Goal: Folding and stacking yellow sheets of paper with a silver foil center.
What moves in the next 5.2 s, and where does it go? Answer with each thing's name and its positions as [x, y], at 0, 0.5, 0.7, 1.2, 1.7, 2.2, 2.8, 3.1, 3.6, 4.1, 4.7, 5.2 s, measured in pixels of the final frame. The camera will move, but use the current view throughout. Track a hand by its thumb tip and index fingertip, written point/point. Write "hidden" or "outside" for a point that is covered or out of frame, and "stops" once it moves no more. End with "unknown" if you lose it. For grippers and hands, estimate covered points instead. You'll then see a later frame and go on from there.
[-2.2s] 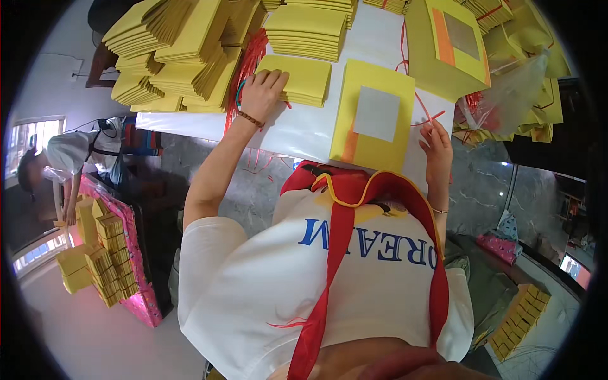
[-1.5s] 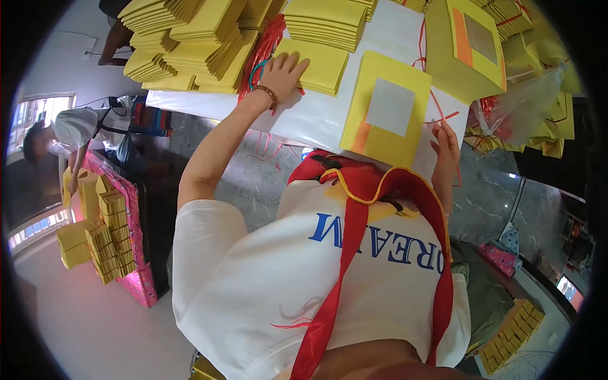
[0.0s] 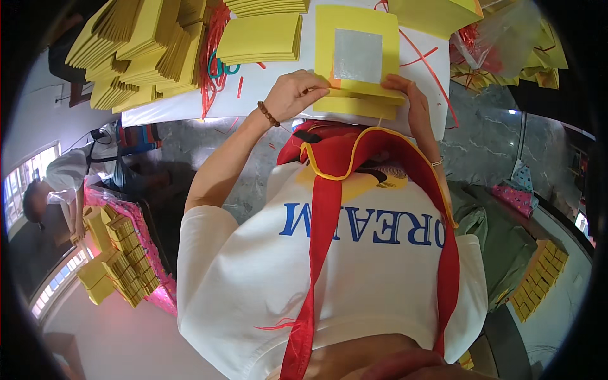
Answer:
bunch of yellow foil paper sheets: [358, 55] [357, 55] [357, 56] [357, 54] [359, 54] [359, 76] [359, 64] stops
left hand: [324, 94]/[324, 89] [324, 87]/[325, 90] [326, 87]/[326, 92] [326, 86]/[326, 90] [329, 90]/[327, 89] [314, 95]/[332, 85] [327, 65]/[311, 76] [327, 64]/[311, 76] [334, 68]/[327, 48] [373, 89]/[369, 53] [330, 72]/[339, 53] [345, 95]/[355, 68]
right hand: [411, 82]/[388, 78] [416, 80]/[390, 75] [417, 81]/[392, 76] [397, 97]/[393, 78] [390, 94]/[390, 81] [386, 102]/[386, 85] [383, 82]/[396, 60] [383, 81]/[391, 65] [382, 79]/[390, 62] [375, 78]/[391, 55] [334, 88]/[343, 54] [410, 57]/[401, 41]

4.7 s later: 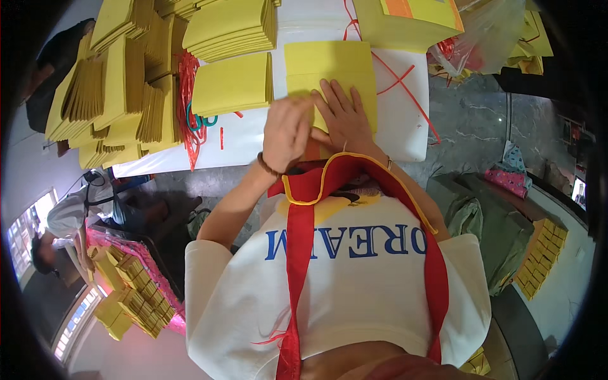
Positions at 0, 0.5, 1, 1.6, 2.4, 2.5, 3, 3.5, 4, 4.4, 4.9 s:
bunch of yellow foil paper sheets: [331, 103] [332, 103] [243, 89] [234, 80] [228, 79] stops
left hand: [305, 119]/[312, 100] [324, 134]/[331, 108] [243, 99]/[249, 77] [226, 104]/[239, 80] [295, 119]/[283, 102] [301, 122]/[287, 104] [308, 157]/[313, 136] [304, 141]/[304, 133] [303, 137]/[303, 136] [302, 132]/[302, 133] [295, 133]/[309, 109]
right hand: [313, 128]/[317, 93] [386, 87]/[376, 68] [433, 90]/[418, 74] [402, 94]/[396, 84] [383, 100]/[378, 87] [377, 105]/[375, 91] [361, 128]/[356, 115] [375, 114]/[361, 114] [377, 110]/[361, 109] [379, 115]/[362, 113] [366, 123]/[362, 110]

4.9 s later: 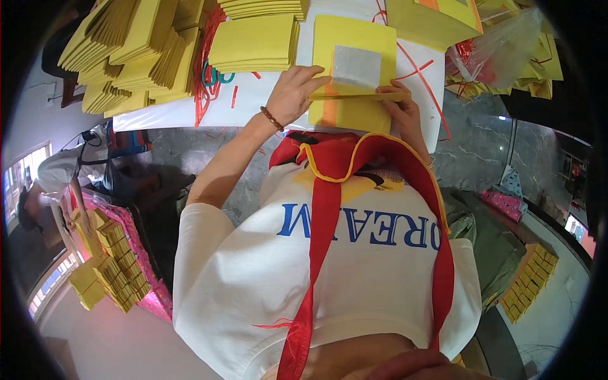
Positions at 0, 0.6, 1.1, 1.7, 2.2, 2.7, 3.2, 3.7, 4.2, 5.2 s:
bunch of yellow foil paper sheets: [355, 68] [356, 76] [354, 77] [354, 76] [354, 77] [353, 74] [353, 76] [319, 52] [254, 40] [251, 37]
left hand: [311, 102]/[331, 78] [319, 84]/[313, 87] [321, 75]/[311, 76] [325, 76]/[314, 59] [365, 100]/[365, 68] [332, 80]/[343, 56] [337, 106]/[348, 83] [298, 65]/[310, 46] [234, 58]/[246, 42] [316, 102]/[325, 89]
right hand: [382, 104]/[380, 92] [380, 98]/[383, 85] [383, 92]/[386, 80] [381, 93]/[384, 82] [394, 88]/[402, 74] [332, 93]/[344, 62] [414, 72]/[404, 56] [457, 75]/[442, 53] [433, 85]/[422, 71] [407, 83]/[404, 72]

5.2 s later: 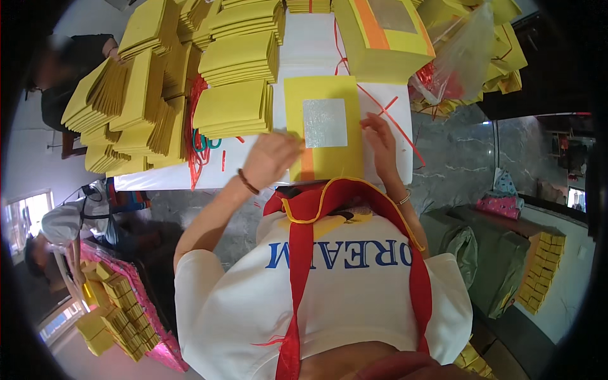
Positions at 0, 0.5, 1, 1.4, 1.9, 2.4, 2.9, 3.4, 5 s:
left hand: [296, 158]/[302, 146] [297, 149]/[285, 133] [296, 144]/[286, 130] [311, 182]/[312, 160] [305, 160]/[304, 153] [303, 154]/[299, 152] [302, 150]/[302, 151] [301, 149]/[299, 154] [296, 131]/[287, 143]
right hand: [376, 125]/[372, 114] [356, 132]/[370, 110] [349, 130]/[360, 107] [356, 151]/[355, 135] [376, 138]/[354, 140] [374, 136]/[354, 138] [374, 142]/[355, 136] [373, 139]/[355, 136] [351, 142]/[354, 127]

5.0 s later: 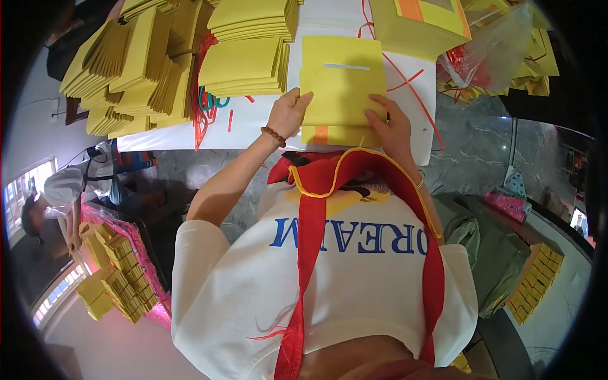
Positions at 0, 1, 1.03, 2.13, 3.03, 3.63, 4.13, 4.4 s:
bunch of yellow foil paper sheets: [344, 96] [341, 96] [342, 96] [344, 93] [246, 56] [248, 62] [240, 59] [240, 59]
left hand: [310, 95]/[300, 107] [357, 114]/[356, 83] [357, 114]/[355, 82] [320, 134]/[326, 107] [226, 69]/[237, 54] [232, 86]/[241, 60] [265, 105]/[276, 76] [319, 142]/[324, 125]
right hand: [369, 112]/[374, 98] [368, 107]/[372, 95] [368, 107]/[372, 96] [334, 116]/[339, 87] [426, 92]/[414, 75] [415, 97]/[406, 85] [395, 108]/[394, 96] [377, 116]/[375, 107]

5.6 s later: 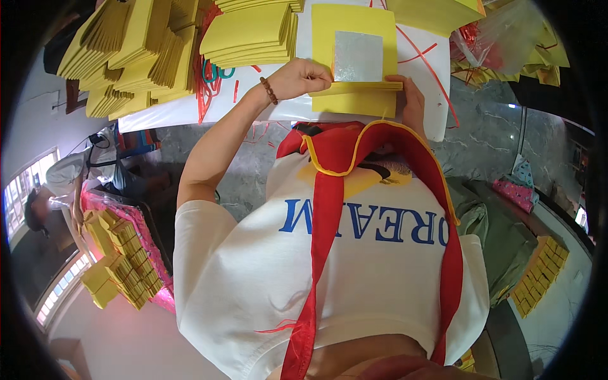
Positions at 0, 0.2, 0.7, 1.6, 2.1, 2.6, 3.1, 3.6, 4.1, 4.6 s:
bunch of yellow foil paper sheets: [356, 55] [356, 55] [356, 57] [354, 62] [352, 61] [352, 61] [351, 62] [351, 60] [355, 55] [253, 27]
left hand: [326, 85]/[326, 88] [326, 84]/[325, 88] [321, 91]/[331, 69] [319, 63]/[313, 71] [321, 60]/[312, 69] [355, 77]/[349, 48] [360, 88]/[363, 57] [328, 73]/[335, 44] [334, 74]/[346, 56] [229, 44]/[238, 29]
right hand: [408, 79]/[388, 79] [408, 79]/[387, 78] [387, 93]/[388, 80] [384, 78]/[391, 61] [381, 74]/[386, 60] [379, 78]/[385, 64] [360, 73]/[370, 47] [341, 79]/[347, 52] [415, 47]/[409, 33] [302, 50]/[303, 33]

